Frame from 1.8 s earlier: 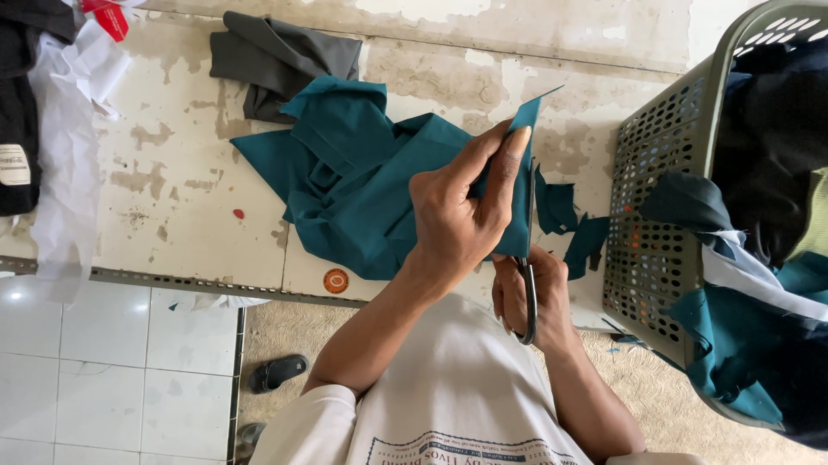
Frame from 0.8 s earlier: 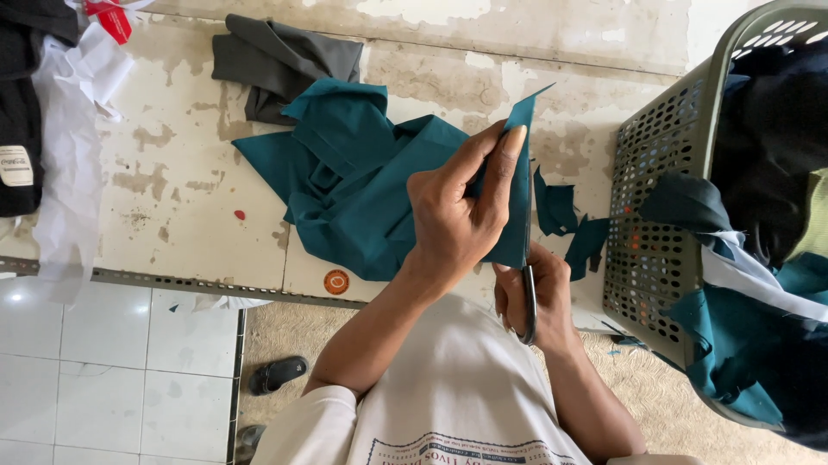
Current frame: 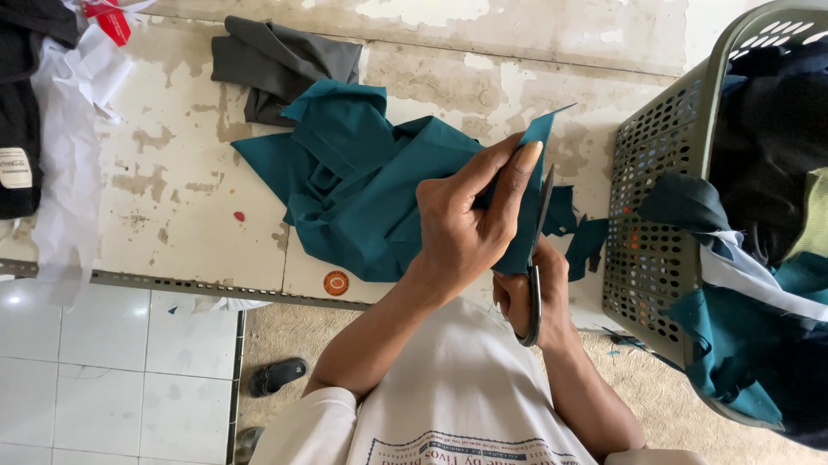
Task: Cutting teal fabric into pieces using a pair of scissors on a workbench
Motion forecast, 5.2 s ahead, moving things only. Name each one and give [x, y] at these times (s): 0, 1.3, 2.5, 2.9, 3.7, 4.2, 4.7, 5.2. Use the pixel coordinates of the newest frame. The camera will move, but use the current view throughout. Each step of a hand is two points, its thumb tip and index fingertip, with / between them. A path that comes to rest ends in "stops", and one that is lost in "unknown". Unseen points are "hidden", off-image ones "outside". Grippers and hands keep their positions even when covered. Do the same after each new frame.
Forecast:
right hand: [501, 265]/[498, 277] [512, 260]/[503, 272] [513, 253]/[498, 269] [505, 258]/[499, 273] [504, 271]/[504, 289] [508, 269]/[505, 292] stops

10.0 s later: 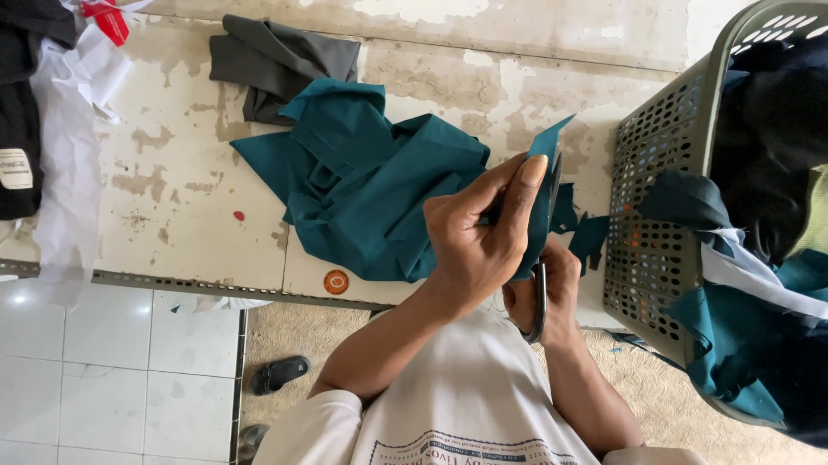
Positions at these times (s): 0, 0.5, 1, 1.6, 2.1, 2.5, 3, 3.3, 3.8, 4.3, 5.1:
black-handled scissors: [542, 256] [546, 256] [545, 253] [547, 251] [551, 245] [550, 246] [551, 245] [551, 242] [547, 224] [513, 228] [527, 227]
small pointed teal fabric piece: [541, 207] [544, 206] [542, 203] [534, 208] [541, 211] [544, 211] [546, 211] [544, 209] [523, 204] [461, 198] [455, 222]
left hand: [537, 171]/[536, 155] [541, 176]/[541, 160] [540, 173]/[539, 157] [535, 166]/[538, 148] [543, 176]/[546, 157] [547, 177]/[548, 157] [549, 181]/[550, 161] [550, 175]/[552, 159] [528, 159]/[528, 145] [461, 172]/[465, 160] [446, 226]/[449, 231]
right hand: [508, 261]/[509, 282] [510, 250]/[508, 285] [514, 244]/[507, 282] [517, 254]/[510, 276] [520, 252]/[512, 272] [522, 252]/[513, 265] [515, 254]/[512, 273] [516, 246]/[510, 272] [520, 230]/[512, 258] [506, 228]/[507, 244] [520, 223]/[527, 226]

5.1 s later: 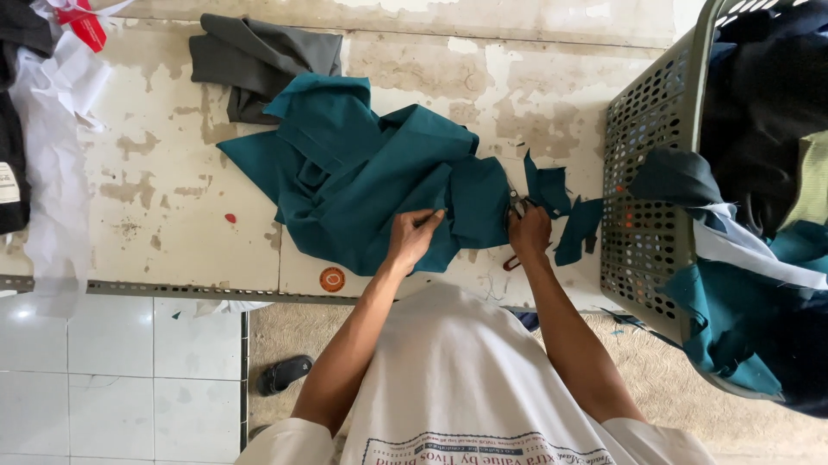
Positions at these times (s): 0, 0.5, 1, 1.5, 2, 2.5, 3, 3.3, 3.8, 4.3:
large teal fabric: [360, 177] [360, 177] [360, 177] [359, 183] [363, 205] [368, 226] [385, 234] [409, 222] [432, 227] [401, 203]
small pointed teal fabric piece: [448, 213] [474, 216] [499, 204] [550, 184] stops
left hand: [439, 218]/[442, 222] [477, 203]/[475, 206] [464, 199]/[453, 190] [412, 185]/[414, 185] [362, 166]/[368, 170] [246, 103]/[258, 111] [466, 182]/[449, 123] [489, 170]/[500, 150] [466, 152]/[455, 166] [453, 128]/[424, 160]
right hand: [513, 210]/[521, 213] [467, 223]/[468, 220] [494, 204]/[502, 203] [497, 200]/[523, 189] [481, 208]/[485, 204] [579, 143]/[584, 141] [537, 150]/[539, 151] [560, 141]/[558, 134] [478, 176]/[514, 144] [517, 180]/[524, 170]

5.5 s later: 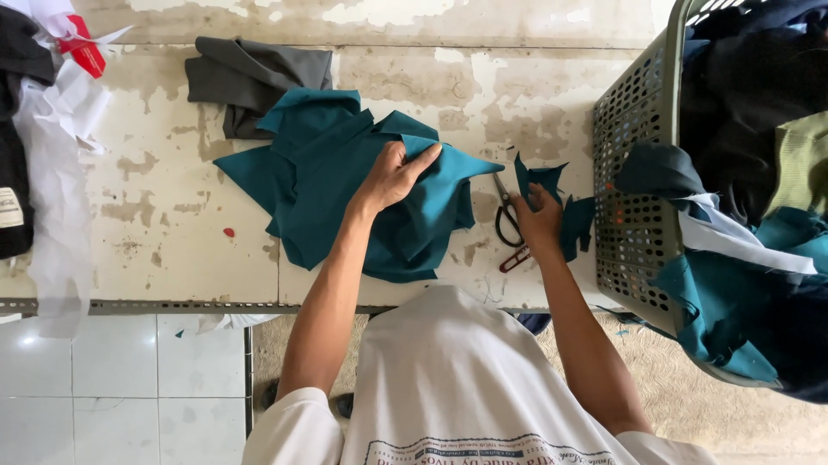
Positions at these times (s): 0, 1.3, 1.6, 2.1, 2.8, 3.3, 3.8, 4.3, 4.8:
large teal fabric: [362, 185] [360, 185] [360, 182] [362, 182] [359, 187] [383, 205] [388, 186] [367, 148] [384, 153]
left hand: [440, 148]/[408, 178] [417, 199]/[409, 188] [402, 163]/[408, 142] [439, 233]/[418, 216] [423, 238]/[405, 244] [398, 170]/[387, 170] [373, 116]/[338, 129] [195, 15]/[170, 15] [380, 108]/[322, 20]
right hand: [513, 196]/[530, 187] [506, 200]/[487, 178] [447, 268]/[443, 259] [400, 290]/[404, 284] [435, 207]/[425, 191] [450, 153]/[443, 150] [480, 175]/[469, 153] [522, 157]/[527, 162] [493, 164]/[510, 174]

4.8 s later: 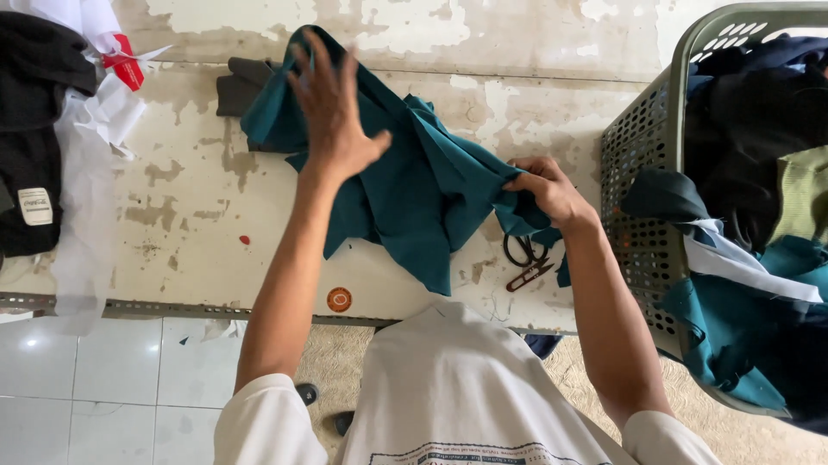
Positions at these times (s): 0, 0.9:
left hand: [398, 127]/[351, 45] [411, 112]/[402, 108]
right hand: [504, 183]/[521, 192] [568, 164]/[552, 155]

